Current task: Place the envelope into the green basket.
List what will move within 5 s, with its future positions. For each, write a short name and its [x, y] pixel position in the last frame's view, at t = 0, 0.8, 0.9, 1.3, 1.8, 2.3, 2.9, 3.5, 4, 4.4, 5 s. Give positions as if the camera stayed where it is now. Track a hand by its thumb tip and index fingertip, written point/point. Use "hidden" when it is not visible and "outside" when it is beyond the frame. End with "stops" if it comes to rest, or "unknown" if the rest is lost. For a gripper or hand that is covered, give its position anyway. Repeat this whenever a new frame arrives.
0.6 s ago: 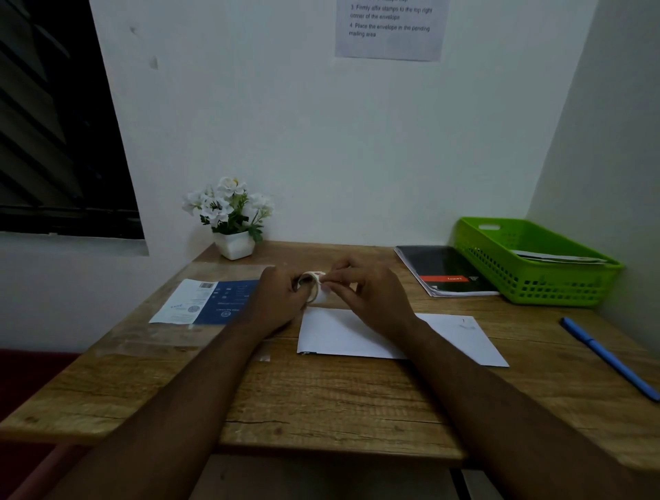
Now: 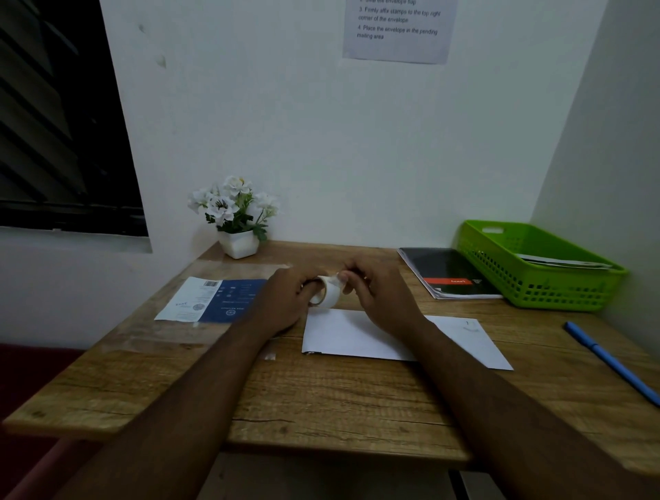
white roll of stamp stickers: [326, 292] [325, 288] [325, 288] [323, 285] [315, 280] [296, 247] [295, 260] [300, 262] stops
small stamp sticker: hidden [341, 276] [341, 276] [341, 273] [356, 263] [355, 261] [344, 263] [361, 258] [363, 256] [377, 266] [489, 311]
left hand: [317, 281]/[328, 272] [314, 277]/[328, 262] [315, 276]/[329, 261] [312, 275]/[327, 259] [302, 274]/[311, 264] [295, 234]/[295, 234] [295, 248]/[295, 237] [336, 237]/[333, 247] [360, 253]/[359, 252] [374, 258]/[375, 248] [477, 340]/[458, 320]
right hand: [344, 271]/[340, 276] [349, 272]/[343, 275] [350, 272]/[344, 274] [351, 270]/[344, 273] [369, 259]/[364, 264] [368, 259]/[364, 260] [358, 267]/[355, 263] [371, 266]/[369, 257] [376, 260]/[370, 258] [378, 263]/[379, 261] [496, 304]/[492, 308]

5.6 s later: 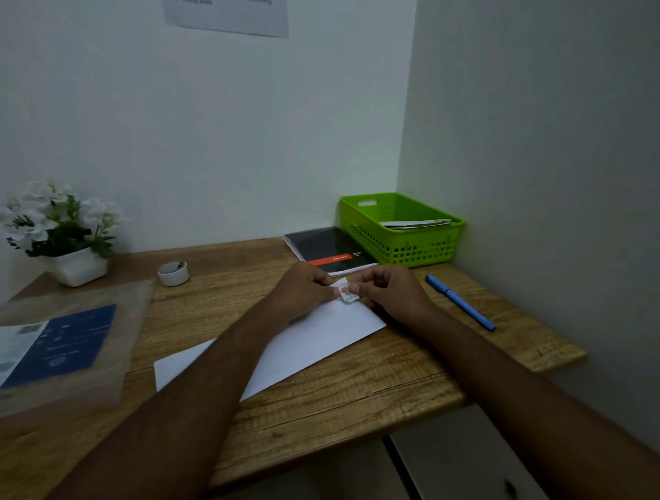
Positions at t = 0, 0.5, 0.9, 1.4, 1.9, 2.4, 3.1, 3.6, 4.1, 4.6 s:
white envelope: [291, 343] [286, 346] [285, 345] [285, 346] [285, 347] [282, 344] [282, 347] [276, 339] [275, 344] [326, 239]
small stamp sticker: [344, 290] [342, 292] [342, 294] [342, 289] [343, 290] [342, 287] [345, 292] [338, 288] [344, 297] [399, 246]
left hand: [340, 290]/[342, 293] [333, 290]/[342, 291] [326, 291]/[334, 296] [344, 288]/[346, 290] [347, 286]/[348, 287] [342, 277]/[341, 287] [344, 279]/[332, 299] [320, 285]/[334, 264] [342, 295]/[340, 258] [354, 263]/[343, 238]
right hand: [350, 288]/[349, 285] [345, 290]/[344, 288] [344, 291]/[342, 289] [338, 292]/[345, 293] [339, 292]/[365, 284] [341, 296]/[344, 293] [339, 309]/[342, 292] [355, 289]/[342, 280] [343, 310]/[340, 299] [391, 253]/[396, 251]

